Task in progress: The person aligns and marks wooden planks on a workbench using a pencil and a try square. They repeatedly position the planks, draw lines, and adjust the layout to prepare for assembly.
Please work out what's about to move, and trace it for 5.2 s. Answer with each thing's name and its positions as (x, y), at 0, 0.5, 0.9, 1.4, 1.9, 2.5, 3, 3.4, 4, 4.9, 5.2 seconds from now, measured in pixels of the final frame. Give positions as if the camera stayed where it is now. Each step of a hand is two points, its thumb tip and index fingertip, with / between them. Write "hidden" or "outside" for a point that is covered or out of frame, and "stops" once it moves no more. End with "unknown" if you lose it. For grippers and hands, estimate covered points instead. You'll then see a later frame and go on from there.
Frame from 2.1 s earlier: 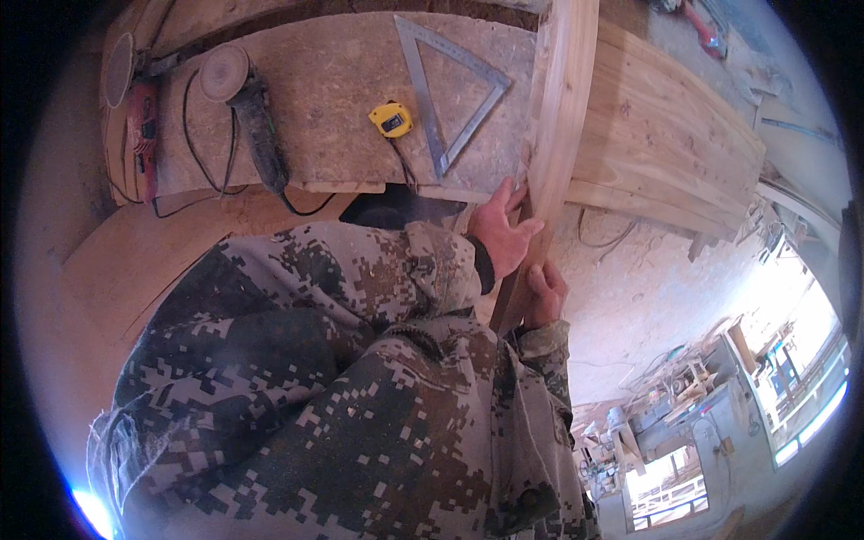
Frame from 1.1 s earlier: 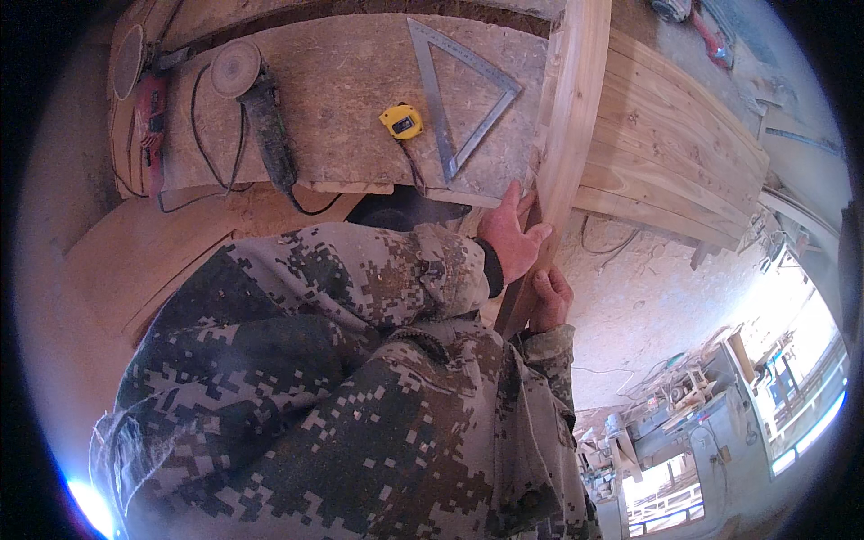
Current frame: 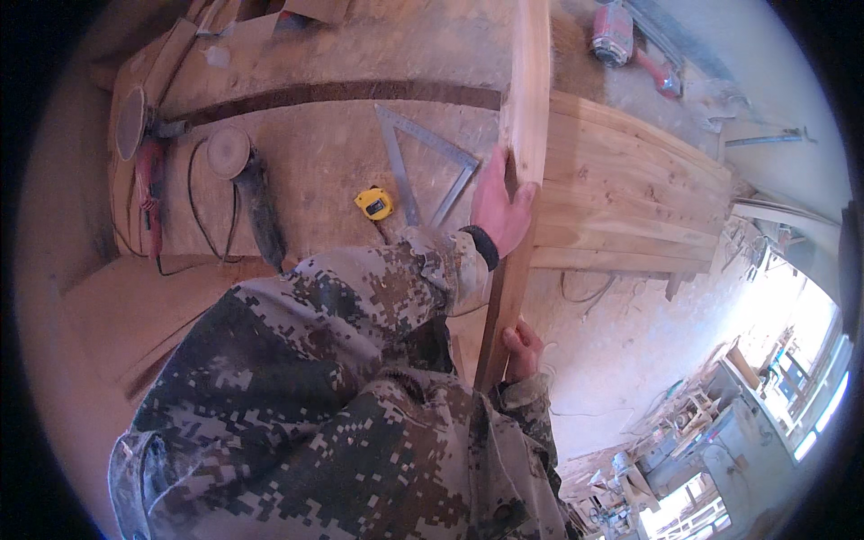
long wooden beam: (521, 202) (518, 192) (521, 180) (527, 179) (521, 183) (519, 174) (521, 181) (524, 183) (518, 192) (518, 188) (508, 206)
red pencil: hidden hidden hidden hidden hidden (518, 343) (566, 191) (564, 164) (552, 164) (550, 136) (522, 338)
left hand: (532, 186)/(504, 148) (541, 153)/(514, 123) (538, 151)/(510, 121) (538, 154)/(510, 121) (538, 159)/(498, 119) (537, 137)/(505, 103) (531, 138)/(504, 103) (533, 140)/(511, 105) (534, 137)/(506, 105) (531, 136)/(523, 110) (536, 137)/(502, 99)
right hand: (508, 332)/(502, 316) (504, 339)/(499, 317) (504, 340)/(498, 321) (505, 340)/(500, 323) (502, 345)/(495, 329) (503, 347)/(506, 328) (566, 202)/(566, 180) (567, 167)/(559, 154) (556, 170)/(550, 156) (552, 142)/(547, 129) (524, 348)/(516, 337)

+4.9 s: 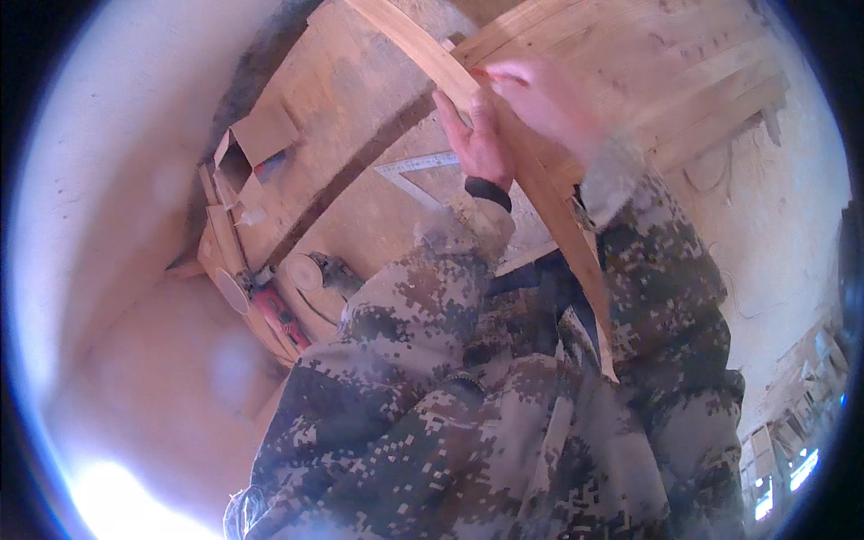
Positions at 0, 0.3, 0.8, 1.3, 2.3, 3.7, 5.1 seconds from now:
long wooden beam: (513, 142) (523, 162) (518, 168) (462, 189) (463, 153) (468, 159) (491, 183)
red pencil: (494, 76) (625, 279) (599, 281) (594, 291) (583, 311) (590, 313) (591, 309)
left hand: (476, 94)/(457, 77) (479, 91)/(438, 83) (489, 95)/(445, 66) (436, 144)/(429, 129) (425, 118)/(447, 108) (424, 112)/(445, 103) (428, 111)/(441, 101)
right hand: (497, 81)/(489, 71) (630, 290)/(621, 281) (585, 305)/(596, 270) (564, 349)/(573, 298) (566, 346)/(578, 301) (572, 346)/(583, 297) (572, 341)/(585, 296)

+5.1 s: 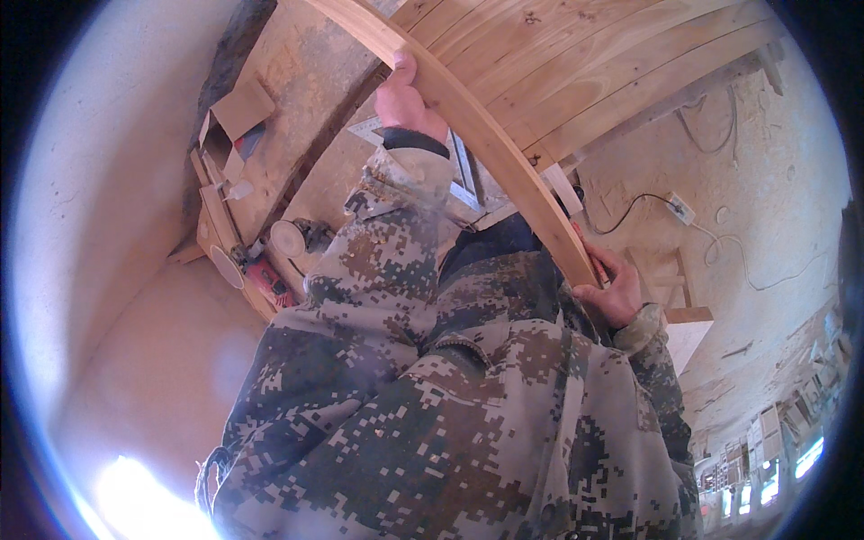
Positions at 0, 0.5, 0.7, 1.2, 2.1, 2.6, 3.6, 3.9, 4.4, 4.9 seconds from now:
long wooden beam: (470, 119) (470, 118) (470, 118) (475, 119) (454, 87) (455, 86) (498, 120) (491, 104) (515, 109) (514, 110)
red pencil: (593, 259) (593, 259) (594, 260) (597, 260) (602, 265) (601, 263) (581, 156) (499, 60) (543, 98) (531, 88)
left hand: (399, 51)/(413, 44) (400, 52)/(415, 46) (399, 51)/(417, 47) (403, 50)/(419, 47) (408, 54)/(428, 50) (411, 52)/(427, 47) (435, 57)/(441, 50) (449, 59)/(450, 46) (476, 60)/(470, 49) (473, 54)/(471, 43)
right hand: (574, 295)/(586, 246) (576, 295)/(584, 245) (577, 295)/(587, 245) (579, 295)/(588, 242) (581, 296)/(586, 240) (585, 295)/(589, 242) (592, 180)/(587, 152) (503, 75)/(493, 53) (550, 106)/(538, 86) (543, 100)/(528, 82)

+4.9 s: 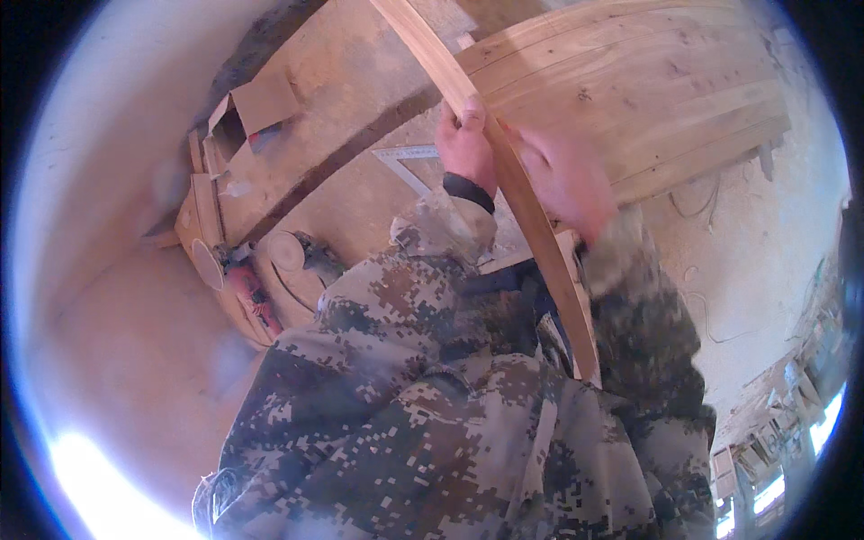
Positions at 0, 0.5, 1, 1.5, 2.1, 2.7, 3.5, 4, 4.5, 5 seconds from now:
long wooden beam: (501, 155) (451, 145) (441, 156) (437, 141) (377, 126) (370, 141) (443, 123) (437, 145) (468, 118) (486, 105)
red pencil: (518, 138) (585, 299) (592, 313) (557, 216) hidden hidden (548, 202) (571, 273) (587, 265) (586, 258)
left hand: (476, 101)/(477, 91) (410, 91)/(415, 84) (397, 114)/(405, 109) (443, 125)/(425, 114) (391, 183)/(378, 176) (384, 196)/(375, 189) (460, 139)/(464, 131) (391, 103)/(402, 101) (431, 78)/(431, 72) (453, 72)/(453, 64)
right hand: (526, 149)/(517, 133) (582, 315)/(580, 309) (597, 315)/(587, 313) (537, 248)/(543, 224) (609, 303)/(612, 300) (602, 291)/(608, 286) (522, 212)/(534, 207) (549, 289)/(560, 268) (567, 280)/(577, 263) (572, 271)/(578, 258)

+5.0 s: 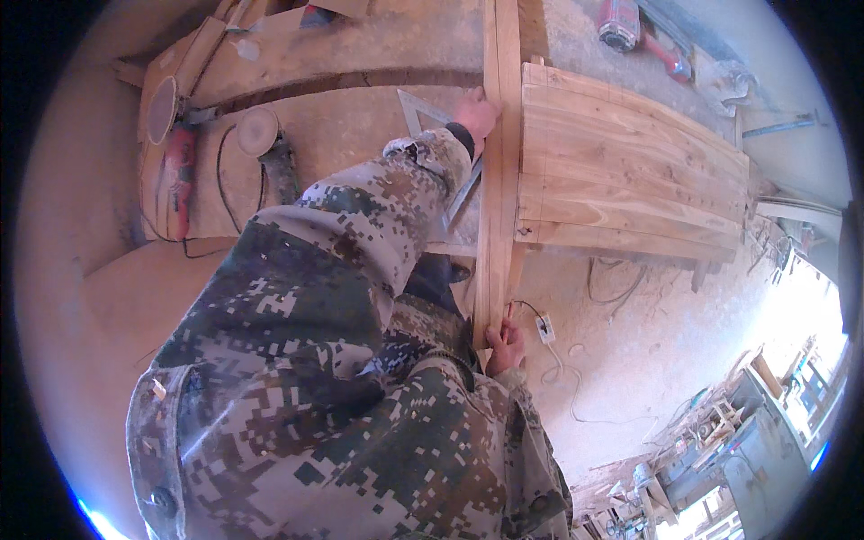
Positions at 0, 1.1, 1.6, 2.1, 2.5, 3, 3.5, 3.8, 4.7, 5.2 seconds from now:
red pencil: (506, 324) (511, 322) (510, 323) (509, 328) (506, 325) (506, 327) (508, 329) (510, 330) (514, 325) (531, 311)
left hand: (496, 106)/(500, 97) (506, 109)/(498, 86) (508, 112)/(502, 89) (508, 118)/(497, 95) (505, 114)/(496, 91) (499, 108)/(493, 92) (500, 109)/(492, 89) (498, 111)/(490, 92) (509, 111)/(494, 90) (508, 97)/(506, 82)
right hand: (490, 329)/(499, 319) (497, 325)/(503, 315) (495, 329)/(503, 317) (493, 334)/(500, 323) (493, 331)/(498, 320) (492, 329)/(497, 318) (495, 330)/(498, 319) (496, 329)/(498, 320) (498, 328)/(501, 315) (520, 317)/(522, 310)

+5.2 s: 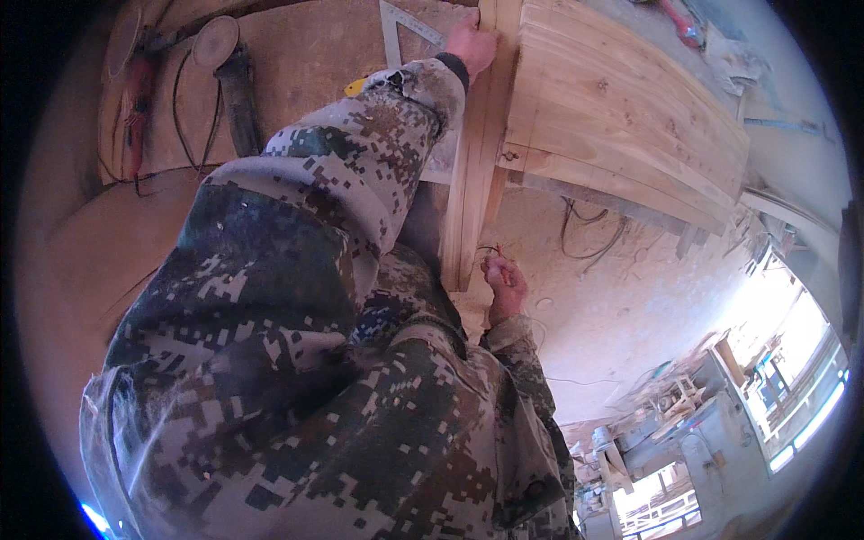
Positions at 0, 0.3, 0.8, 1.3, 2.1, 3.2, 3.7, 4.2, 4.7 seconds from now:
long wooden beam: (487, 92) (496, 109) (497, 101) (496, 70) (491, 58) (504, 58) (506, 65) (506, 76) (505, 72)
red pencil: (502, 263) (523, 245) (558, 246) (708, 240) hidden hidden (742, 116) (708, 67) (709, 67)
wide wooden plank panel: (635, 111) (635, 111) (635, 111) (635, 111) (622, 127) (629, 137) (622, 128) stops
left hand: (498, 34)/(498, 19) (504, 35)/(502, 21) (503, 34)/(501, 19) (493, 21)/(491, 11) (480, 27)/(474, 14) (491, 38)/(480, 19) (493, 40)/(483, 22) (497, 41)/(497, 19) (488, 41)/(496, 15)
right hand: (490, 269)/(492, 262) (504, 252)/(509, 242) (553, 256)/(550, 250) (715, 240)/(711, 238) (754, 172)/(744, 174) (757, 167)/(744, 168) (736, 122)/(737, 118) (698, 84)/(700, 85) (699, 81)/(700, 82)

